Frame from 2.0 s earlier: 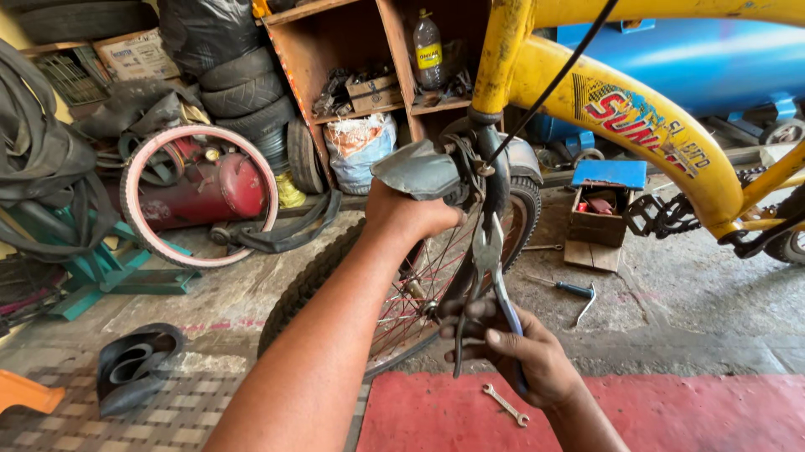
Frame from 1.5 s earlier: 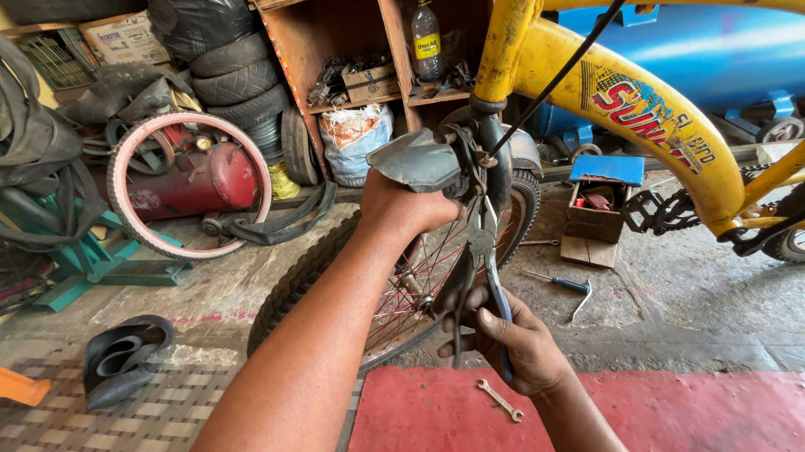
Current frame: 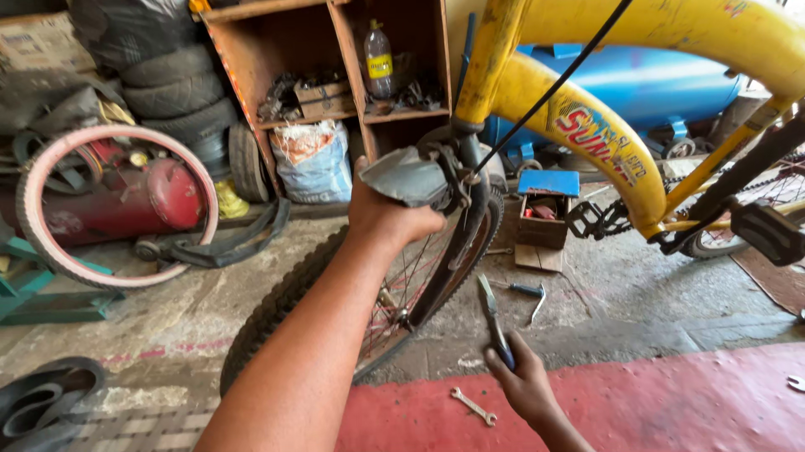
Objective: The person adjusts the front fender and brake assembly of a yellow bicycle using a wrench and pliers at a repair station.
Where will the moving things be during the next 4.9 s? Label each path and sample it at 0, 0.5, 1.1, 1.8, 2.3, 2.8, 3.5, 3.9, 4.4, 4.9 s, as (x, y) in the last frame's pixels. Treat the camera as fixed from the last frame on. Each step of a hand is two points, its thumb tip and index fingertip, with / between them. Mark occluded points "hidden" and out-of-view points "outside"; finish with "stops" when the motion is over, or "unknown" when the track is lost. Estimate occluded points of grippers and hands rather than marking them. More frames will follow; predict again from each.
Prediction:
dark-handled pliers: (494, 326) (544, 401) stops
small open-ended wrench: (473, 406) (473, 406) (473, 406) (473, 406) (468, 403) (488, 399) (523, 214) (506, 186) (487, 215) (467, 242)
yellow bicycle: (585, 129) (577, 127) (577, 127) (573, 133) (578, 183) (575, 134) (576, 129) (577, 121) (576, 128) (581, 128)
left hand: (439, 215)/(433, 189) (444, 195)/(436, 171) (440, 209)/(427, 177) (434, 214)/(430, 175) (436, 209)/(425, 178) (434, 205)/(427, 180) (426, 207)/(420, 189) (429, 214)/(423, 185) (433, 214)/(426, 187) (449, 213)/(427, 181)
right hand: (490, 354)/(497, 354) (524, 270)/(531, 252) (457, 217)/(450, 195) (505, 231)/(509, 229) (481, 407)/(478, 402) (496, 406)/(500, 406) (535, 217)/(534, 204) (504, 180)/(522, 157) (499, 212)/(522, 218) (481, 267)/(492, 266)

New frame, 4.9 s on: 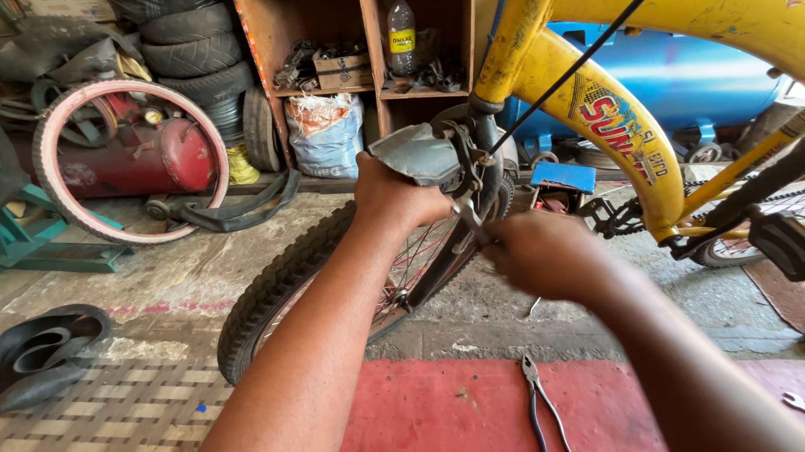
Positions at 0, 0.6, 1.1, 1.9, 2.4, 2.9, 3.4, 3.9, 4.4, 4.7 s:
small open-ended wrench: (475, 226) (510, 176) (504, 185) (493, 209) (473, 211) (479, 175) (486, 178) (479, 222) (528, 198) (504, 213)
left hand: (460, 196)/(440, 162) (426, 210)/(403, 182) (452, 229)/(445, 201) (425, 207)/(432, 206) (429, 208)/(433, 205) (428, 208)/(437, 207) (406, 190)/(428, 198) (409, 193)/(439, 213) (428, 220)/(411, 204) (413, 207)/(394, 189)
right hand: (487, 254)/(498, 253) (523, 176)/(528, 171) (514, 174)/(524, 165) (504, 222)/(518, 226) (484, 236)/(496, 236) (495, 169)/(513, 148) (516, 163)/(534, 172) (489, 252)/(504, 260) (489, 208)/(480, 201) (475, 203)/(467, 202)

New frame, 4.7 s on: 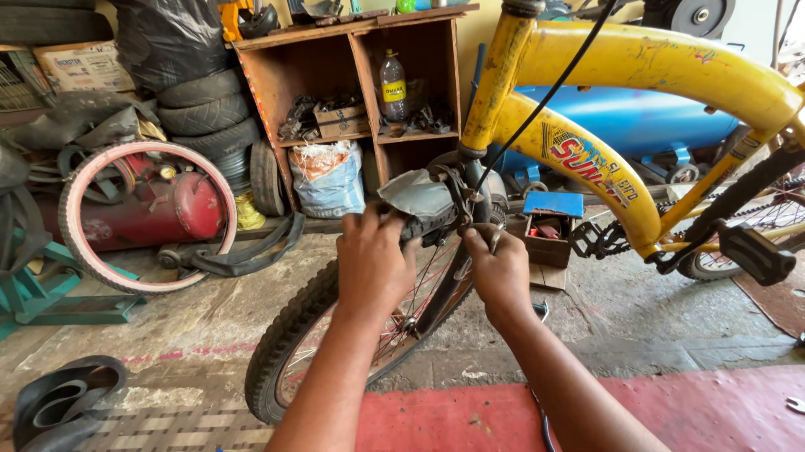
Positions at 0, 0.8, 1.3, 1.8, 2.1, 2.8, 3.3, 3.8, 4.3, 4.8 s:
small open-ended wrench: (494, 239) (631, 236) outside outside outside outside outside outside outside (591, 222)
yellow bicycle: (575, 154) (644, 141) (592, 95) (535, 56) (494, 28) (485, 32) (478, 54) (475, 62) (488, 64) (584, 143)
left hand: (418, 239)/(401, 225) (410, 265)/(378, 260) (441, 274)/(405, 270) outside outside outside outside outside (368, 10)/(403, 44) (431, 236)/(405, 181)
right hand: (470, 232)/(463, 232) (588, 96)/(568, 78) outside outside outside outside outside outside outside (594, 236)/(598, 238)

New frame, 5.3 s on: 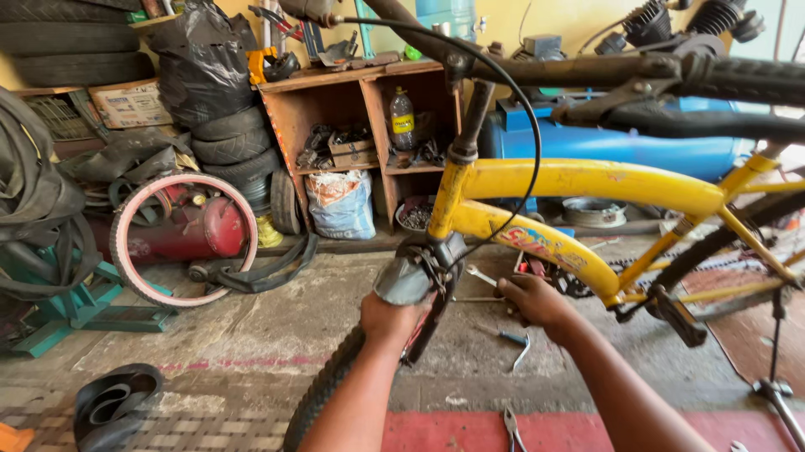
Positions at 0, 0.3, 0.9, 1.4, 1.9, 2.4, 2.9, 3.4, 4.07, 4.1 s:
small open-ended wrench: (491, 280) (473, 262) (453, 247) (451, 268) (446, 253) (445, 261) (446, 266) (458, 245) (452, 270) (451, 270)
yellow bicycle: (528, 239) (525, 239) (526, 241) (517, 243) (517, 239) stops
left hand: (433, 299)/(405, 280) (417, 300)/(399, 271) (406, 301)/(393, 268) (403, 301)/(390, 264) (403, 302)/(389, 267) (401, 297)/(392, 259) (402, 300)/(391, 261) stops
right hand: (497, 288)/(503, 306) (481, 275)/(485, 268) (459, 248)/(463, 246) (452, 271)/(456, 261) (454, 239)/(457, 241) (454, 265)/(456, 260) (454, 280)/(456, 268) (464, 248)/(466, 246) (453, 284)/(456, 270) (452, 284)/(456, 271)

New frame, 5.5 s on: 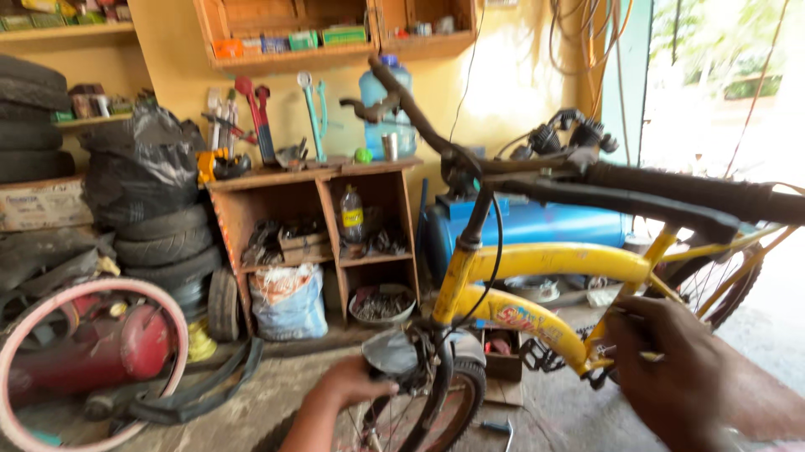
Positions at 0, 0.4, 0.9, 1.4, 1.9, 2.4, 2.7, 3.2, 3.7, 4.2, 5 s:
small open-ended wrench: (642, 339) (624, 260) (607, 188) (624, 193) (616, 187) (423, 245) (411, 170) (405, 156) (418, 166) (432, 176) (426, 165)
yellow bicycle: (519, 319) (521, 314) (518, 312) (507, 316) (510, 309) (513, 292) (531, 301) (558, 285) (542, 282) (555, 292) (550, 292)
left hand: (398, 390)/(387, 364) (422, 386)/(403, 381) (299, 166)/(349, 160) (323, 45)/(349, 58) (305, 47)/(336, 59) (347, 133)/(367, 81) (351, 125)/(382, 97) (363, 132)/(390, 102) (356, 128)/(389, 104) (366, 128)/(395, 107) (361, 121)/(391, 107)
right hand: (602, 318)/(612, 306) (585, 141)/(615, 147) (586, 145)/(592, 165) (597, 157)/(605, 188) (596, 148)/(602, 162) (452, 211)/(448, 203) (417, 187)/(424, 182) (399, 153)/(385, 159) (379, 134)/(363, 150) (422, 163)/(416, 157) (422, 152)/(413, 148)

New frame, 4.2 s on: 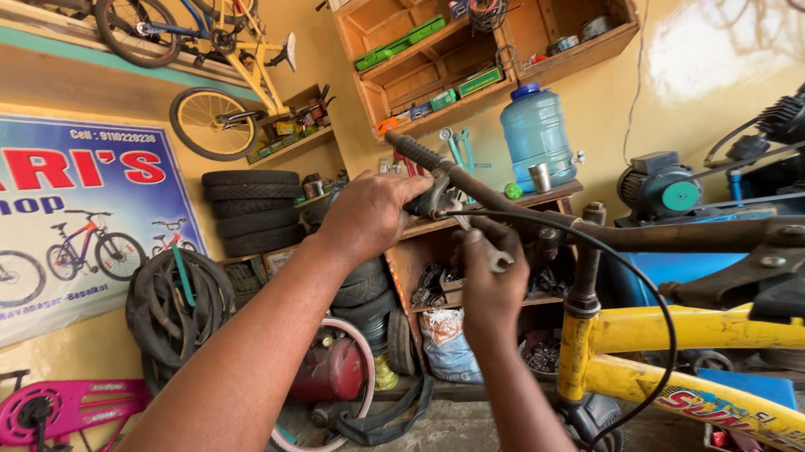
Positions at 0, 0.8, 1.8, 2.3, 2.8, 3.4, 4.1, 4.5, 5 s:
small open-ended wrench: (484, 246) (493, 227) (441, 233) (414, 235) (454, 269) (489, 291) (428, 238) (416, 238) (409, 232)
yellow bicycle: (698, 402) (686, 400) (682, 401) (673, 400) (679, 405) (639, 389) (648, 397) (693, 401) (696, 402)
left hand: (405, 210)/(431, 184) (398, 205)/(428, 184) (407, 213)/(424, 193) (400, 205)/(424, 190) (349, 187)/(357, 170) (366, 139)/(398, 136) (368, 132)/(368, 130) (455, 144)/(393, 144) (461, 147)/(416, 163)
right hand: (468, 234)/(466, 227) (486, 215)/(478, 211) (432, 185)/(418, 183) (412, 243)/(393, 240) (460, 288)/(446, 287) (496, 315)/(488, 322) (420, 258)/(413, 251) (401, 251)/(408, 231) (394, 242)/(409, 215)

